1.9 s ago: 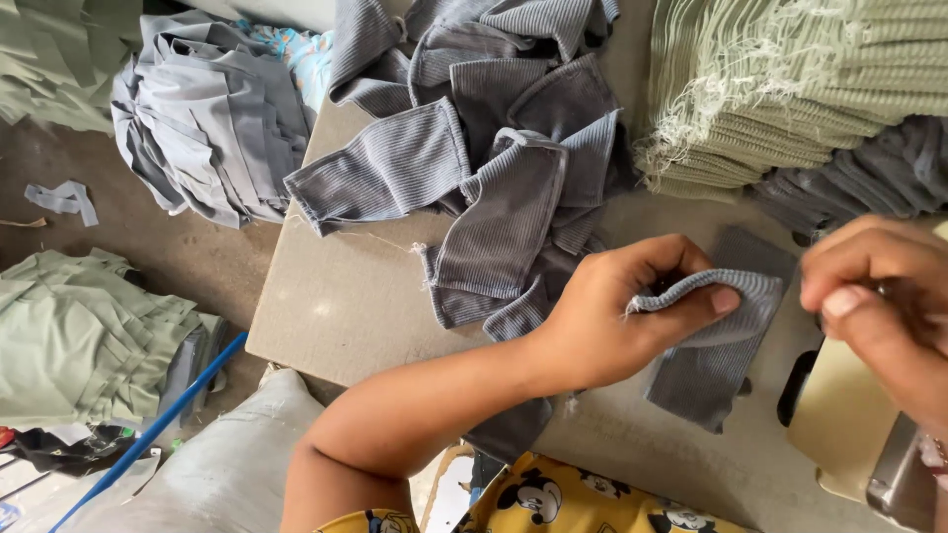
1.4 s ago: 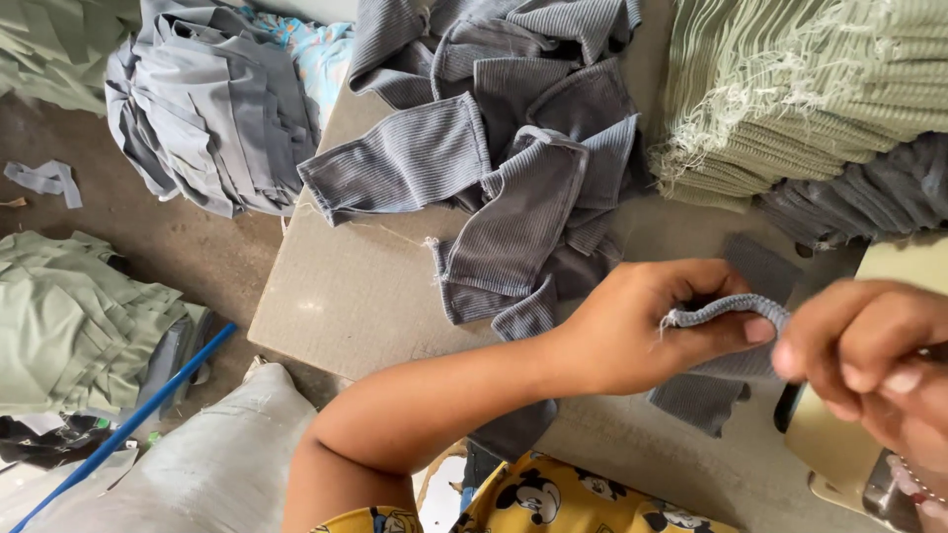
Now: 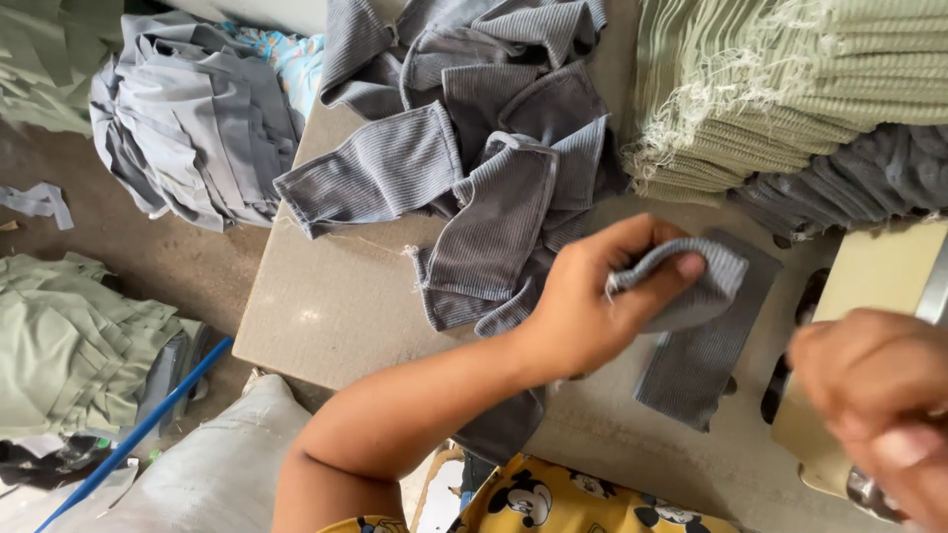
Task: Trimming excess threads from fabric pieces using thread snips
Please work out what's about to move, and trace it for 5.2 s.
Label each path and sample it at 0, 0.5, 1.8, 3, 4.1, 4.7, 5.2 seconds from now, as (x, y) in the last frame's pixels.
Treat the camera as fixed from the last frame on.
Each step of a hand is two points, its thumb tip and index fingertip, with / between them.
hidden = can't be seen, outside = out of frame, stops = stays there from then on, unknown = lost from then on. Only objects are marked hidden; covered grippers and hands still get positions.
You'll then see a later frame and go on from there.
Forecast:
grey ribbed fabric piece: (693, 281) (697, 290) (696, 292) (703, 327) (697, 306) (699, 304) (694, 287)
dark metal thread snips: (855, 308) (811, 291) (787, 292) (830, 323) (791, 297) stops
left hand: (699, 270)/(687, 278) (700, 267)/(712, 262) (700, 272)/(712, 260) (724, 303)/(730, 288) (697, 271)/(701, 278) (698, 274)/(700, 279) (690, 258)/(677, 274)
right hand: (853, 399)/(842, 421) (770, 297)/(800, 258) (744, 300)/(778, 253) (756, 320)/(751, 338) (761, 301)/(788, 263) (749, 294)/(772, 262) (763, 345)/(809, 329)

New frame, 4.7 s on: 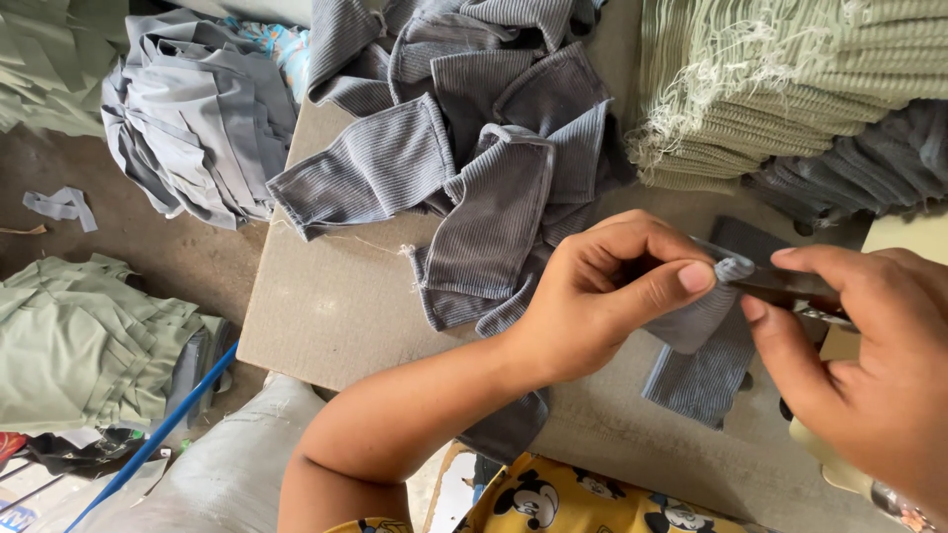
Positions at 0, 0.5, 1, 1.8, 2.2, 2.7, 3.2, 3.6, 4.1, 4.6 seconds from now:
grey ribbed fabric piece: (702, 308) (698, 288) (701, 301) (696, 302) (700, 299) (716, 294) (700, 283) (701, 312) (693, 305) (695, 314)
dark metal thread snips: (800, 292) (804, 293) (808, 295) (805, 302) (849, 321) (868, 336) (851, 310) (839, 289) (833, 299) (788, 300)
left hand: (700, 275)/(703, 280) (693, 257)/(680, 273) (696, 267)/(691, 277) (693, 265)/(689, 274) (698, 270)/(690, 279) (711, 282)/(701, 290) (699, 257)/(689, 265) (704, 269)/(710, 272) (697, 267)/(702, 276) (700, 273)/(715, 279)
right hand: (761, 291)/(786, 257) (776, 348)/(827, 331) (762, 303)/(785, 260) (761, 309)/(793, 261) (772, 318)/(796, 261) (782, 307)/(784, 267) (806, 401)/(798, 411) (756, 288)/(751, 270) (761, 318)/(795, 259) (737, 312)/(761, 275)

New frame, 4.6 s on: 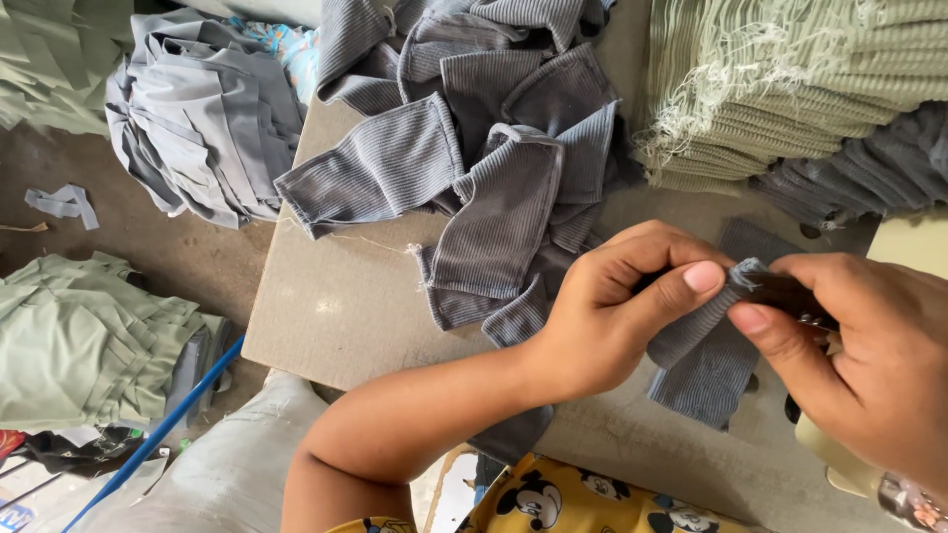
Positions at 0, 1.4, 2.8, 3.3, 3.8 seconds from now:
grey ribbed fabric piece: (705, 314) (707, 315) (743, 254) (741, 274) (738, 295)
dark metal thread snips: (797, 301) (848, 309) (849, 320) (844, 309) (839, 300)
left hand: (711, 273)/(725, 279) (706, 267)/(724, 277) (731, 303)/(719, 300) (738, 304)/(714, 298) (722, 322)/(702, 331)
right hand: (746, 313)/(770, 276) (803, 312)/(803, 308) (769, 324)/(794, 270) (882, 345)/(890, 293) (765, 345)/(817, 241)

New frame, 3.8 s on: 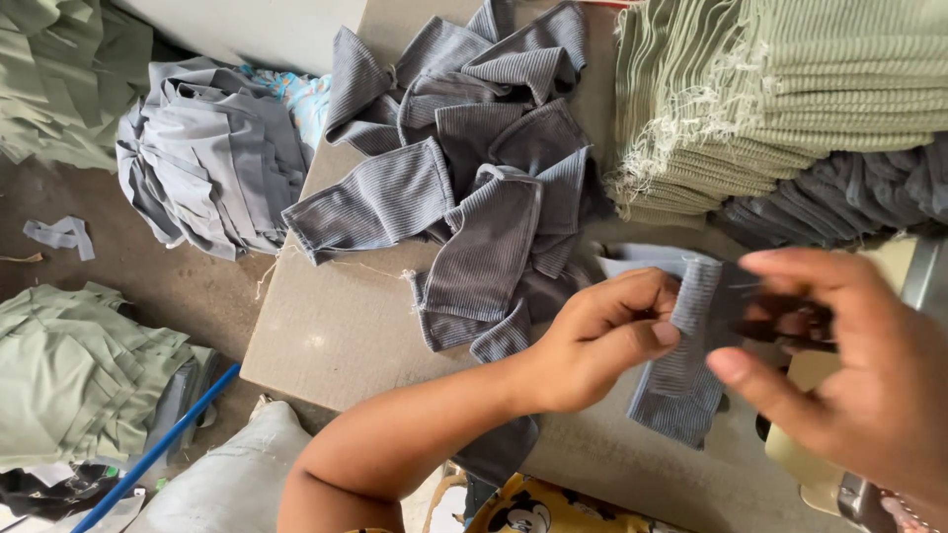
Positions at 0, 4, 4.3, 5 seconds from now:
grey ribbed fabric piece: (689, 308) (682, 305) (678, 322) (636, 304)
dark metal thread snips: (785, 318) hidden (780, 340) (693, 310)
left hand: (676, 331)/(661, 340) (667, 283)/(681, 283) (670, 295)/(693, 264) (611, 234)/(601, 238)
right hand: (726, 360)/(763, 267) (842, 270)/(796, 293) (707, 341)/(716, 309) (660, 313)/(661, 293)

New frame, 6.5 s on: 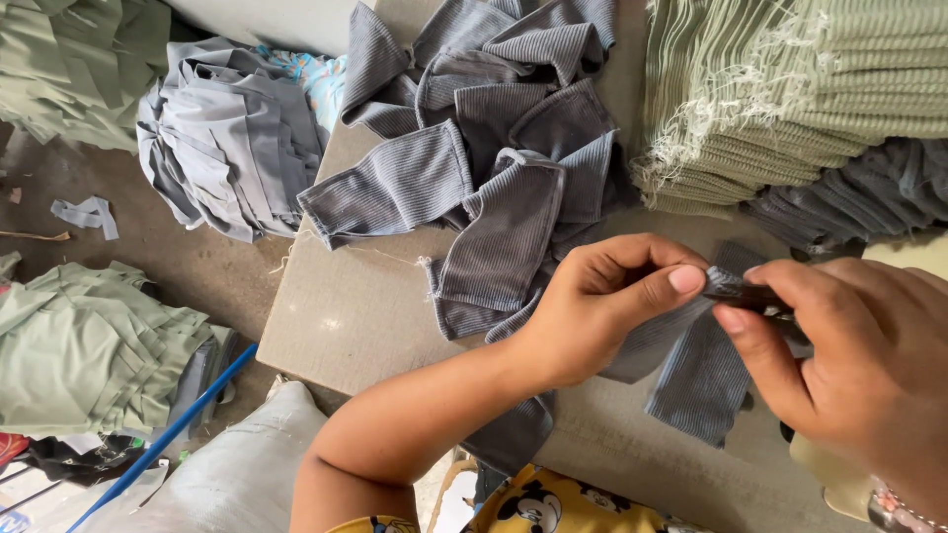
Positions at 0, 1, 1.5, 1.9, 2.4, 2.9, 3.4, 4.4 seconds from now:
grey ribbed fabric piece: (674, 323) (702, 305) (790, 304) (799, 265) (706, 268) (721, 302) (708, 303) (715, 337)
dark metal thread snips: (758, 301) (869, 270) (843, 279) (823, 285) (799, 293) (908, 258) (884, 336) (905, 378)
left hand: (692, 278)/(703, 284) (683, 266)/(691, 280) (727, 341)/(726, 298) (705, 306)/(715, 286) (707, 302)/(713, 268) (714, 313)/(721, 277) (713, 312)/(720, 285) (727, 342)/(685, 344)
right hand: (732, 304)/(760, 275) (836, 301)/(818, 284) (900, 261)/(900, 241) (919, 272)/(919, 282) (764, 296)/(784, 249) (852, 307)/(859, 249) (777, 314)/(789, 246) (843, 318)/(828, 297)

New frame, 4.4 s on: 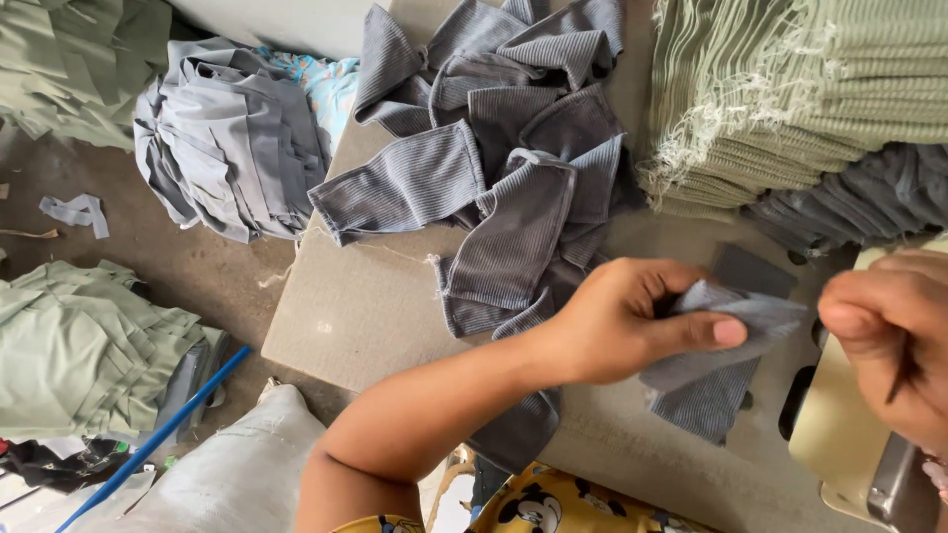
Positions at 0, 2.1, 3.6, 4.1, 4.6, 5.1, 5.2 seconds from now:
grey ribbed fabric piece: (723, 329) (738, 285) (721, 339) (719, 287) stops
dark metal thread snips: (901, 370) hidden (853, 327) (800, 303) stops
left hand: (736, 332)/(693, 336) (704, 309)/(721, 276) (715, 304)/(734, 280) (695, 269)/(722, 263) (692, 267)/(729, 268) (698, 276)/(723, 267) (700, 279)/(721, 272)
right hand: (842, 313)/(826, 295) (826, 281)/(862, 284) (751, 326)/(744, 324) (747, 306)/(776, 268) (752, 305)/(778, 270) (752, 296)/(782, 258) (750, 299)/(776, 257)

